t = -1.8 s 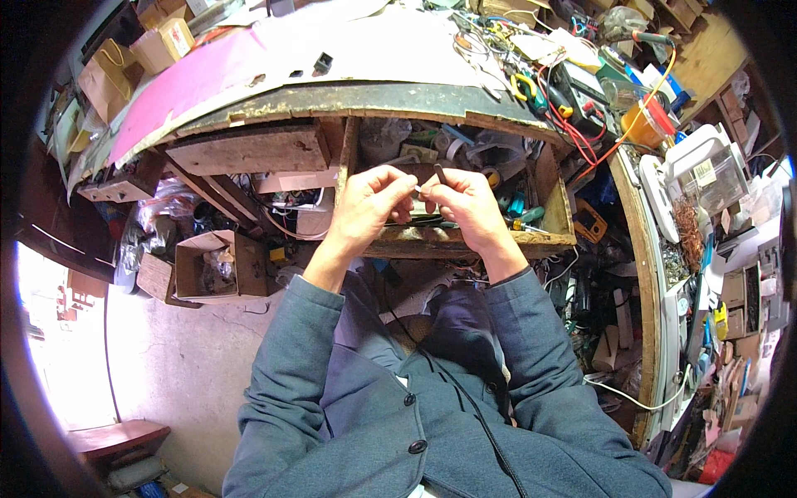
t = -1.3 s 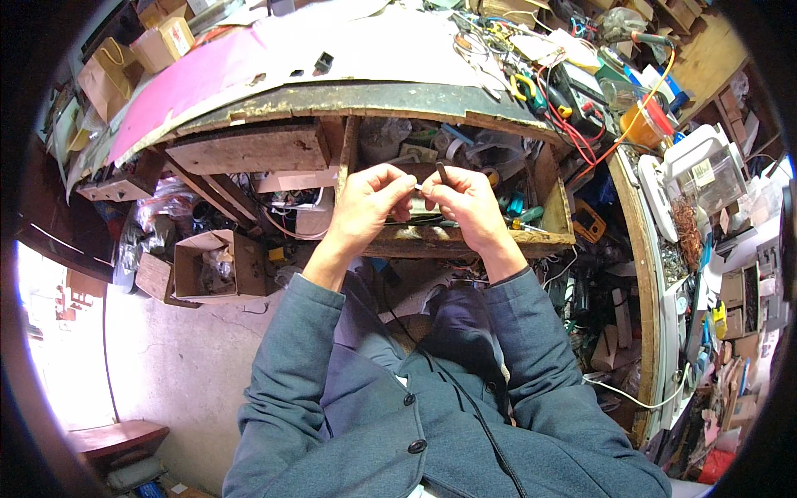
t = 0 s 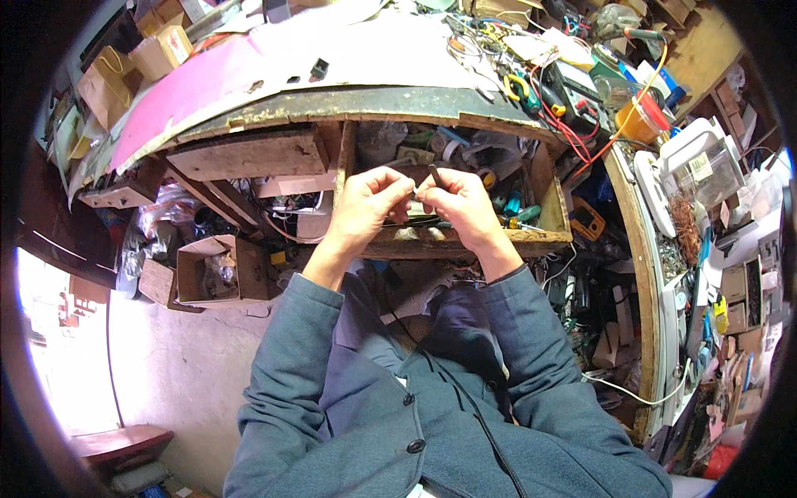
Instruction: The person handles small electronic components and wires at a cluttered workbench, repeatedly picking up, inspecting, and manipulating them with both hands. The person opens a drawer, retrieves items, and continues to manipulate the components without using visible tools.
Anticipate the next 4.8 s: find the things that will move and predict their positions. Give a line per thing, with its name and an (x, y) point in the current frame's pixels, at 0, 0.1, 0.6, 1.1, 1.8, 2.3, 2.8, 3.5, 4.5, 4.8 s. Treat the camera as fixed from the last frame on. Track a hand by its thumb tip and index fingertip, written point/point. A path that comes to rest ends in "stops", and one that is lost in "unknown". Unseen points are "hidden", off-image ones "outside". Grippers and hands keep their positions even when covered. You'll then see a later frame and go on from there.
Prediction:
tiny blue wired component: hidden hidden hidden hidden hidden hidden hidden hidden (413, 182) (522, 149)
right hand: (422, 193)/(420, 200) (423, 187)/(420, 197) (424, 184)/(422, 193) (425, 188)/(420, 194) (420, 188)/(417, 194) (415, 193)/(419, 194) (420, 192)/(419, 195) (420, 194)/(420, 199) (421, 187)/(423, 193) (531, 155)/(535, 158)

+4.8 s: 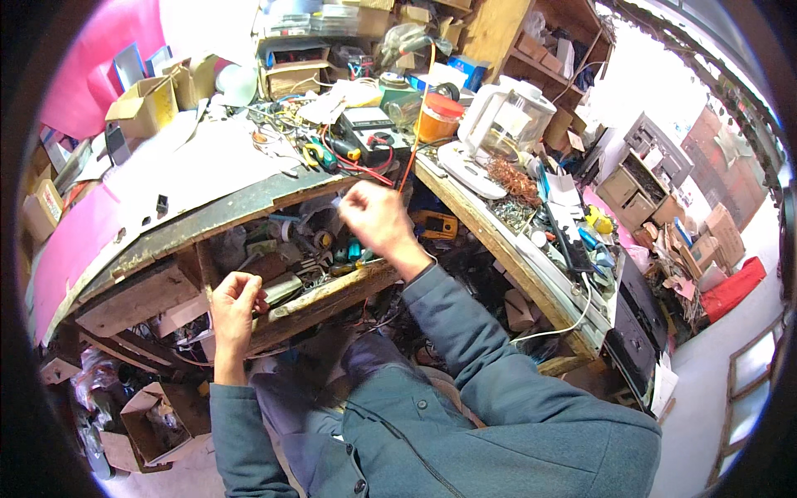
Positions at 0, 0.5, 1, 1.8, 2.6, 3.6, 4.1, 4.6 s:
small white plastic piece: hidden hidden hidden hidden hidden (176, 237) (207, 356) hidden
left hand: (256, 277)/(258, 286) (259, 278)/(261, 287) (258, 277)/(261, 286) (265, 275)/(263, 294) (227, 248)/(226, 256) (167, 245)/(172, 223) (197, 359)/(201, 348) (143, 413)/(149, 410)
right hand: (345, 204)/(350, 205) (455, 148)/(468, 150) (459, 148)/(470, 140) (353, 223)/(362, 217) (294, 285)/(304, 281) (294, 283)/(303, 279) (297, 276)/(309, 273) (292, 279)/(304, 278)

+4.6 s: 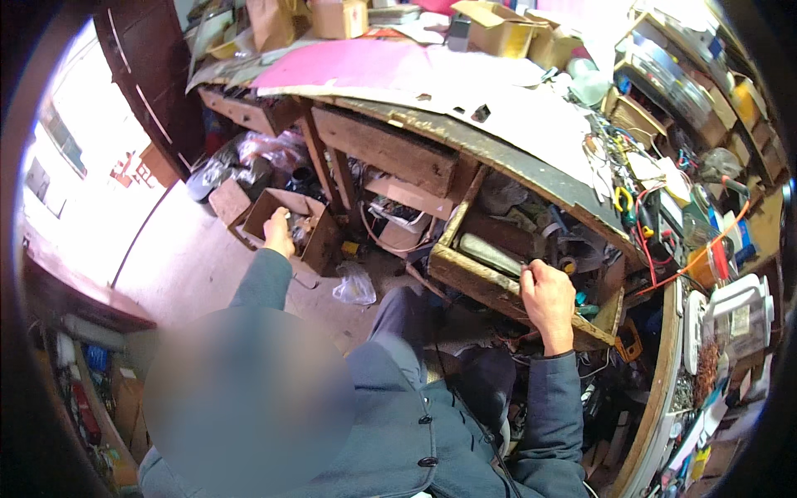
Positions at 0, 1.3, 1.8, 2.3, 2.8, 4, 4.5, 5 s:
black tweezers: hidden hidden (529, 262) (425, 323) (418, 334) (415, 333) (412, 333) (419, 332)
black plastic switch housing: (481, 113) (479, 108) (420, 217) (377, 314) (379, 323) (380, 329) (380, 331) (386, 332)
small dark switch cap: (458, 110) hidden (404, 207) (388, 259) (373, 307) (374, 313) (379, 317) (385, 319)
left hand: (289, 211)/(295, 215) (479, 117)/(480, 107) (403, 217)/(408, 195) (371, 324)/(376, 297) (360, 314)/(376, 296) (360, 317)/(380, 304) (366, 319)/(381, 307) (372, 321)/(388, 313)
right hand: (525, 267)/(531, 275) (522, 272)/(528, 280) (534, 265)/(534, 270) (416, 323)/(411, 315) (395, 335)/(400, 322) stops

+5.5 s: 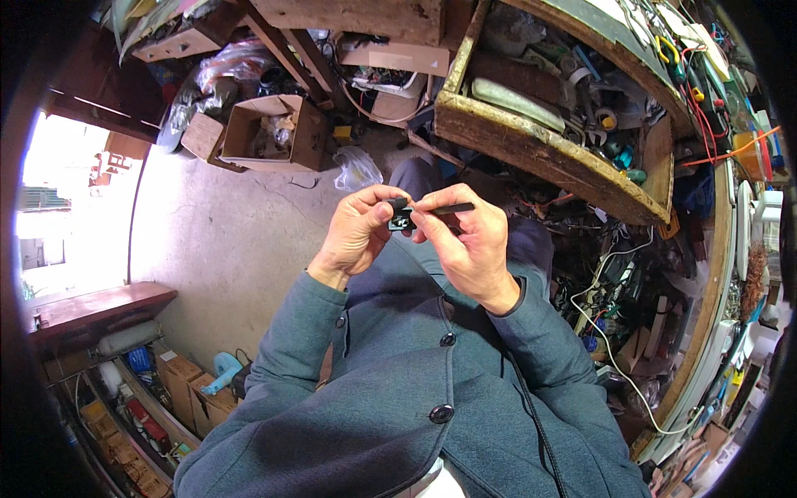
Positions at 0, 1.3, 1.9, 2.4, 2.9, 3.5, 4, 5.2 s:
black tweezers: (445, 209) (450, 212) (446, 222) (459, 214) (500, 215) (494, 215) (584, 177) (648, 136)
black plastic switch housing: (401, 220) (398, 225) (404, 225) (401, 219) (294, 157) hidden hidden hidden
left hand: (382, 208)/(399, 195) (381, 214)/(396, 203) (387, 218)/(401, 204) (385, 208)/(399, 198) (281, 148)/(287, 147) (329, 132)/(332, 141) (403, 132)/(377, 163) (528, 79)/(501, 98)
right hand: (417, 214)/(421, 209) (426, 224)/(429, 212) (424, 228)/(425, 218) (434, 225)/(434, 216) (481, 220)/(483, 214) (476, 220)/(476, 214) (566, 171)/(564, 162) (640, 136)/(631, 126)

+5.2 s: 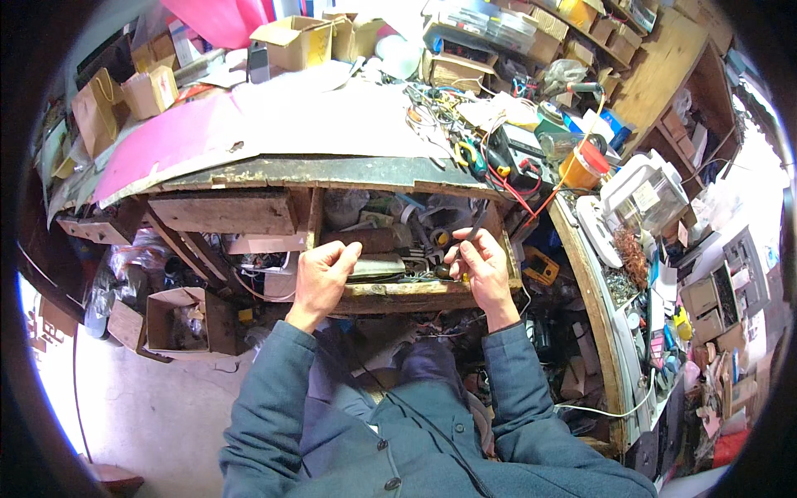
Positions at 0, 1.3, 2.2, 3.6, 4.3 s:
black tweezers: (471, 237) (452, 259) (427, 275) hidden hidden
left hand: (359, 249)/(346, 272) (352, 255)/(344, 272) (355, 256)/(345, 272) (371, 263)/(353, 286) (347, 359)/(342, 373)
right hand: (464, 241)/(455, 237) (446, 263)/(448, 258) (437, 275)/(441, 278) (441, 270)/(451, 271) (441, 268)/(450, 271)

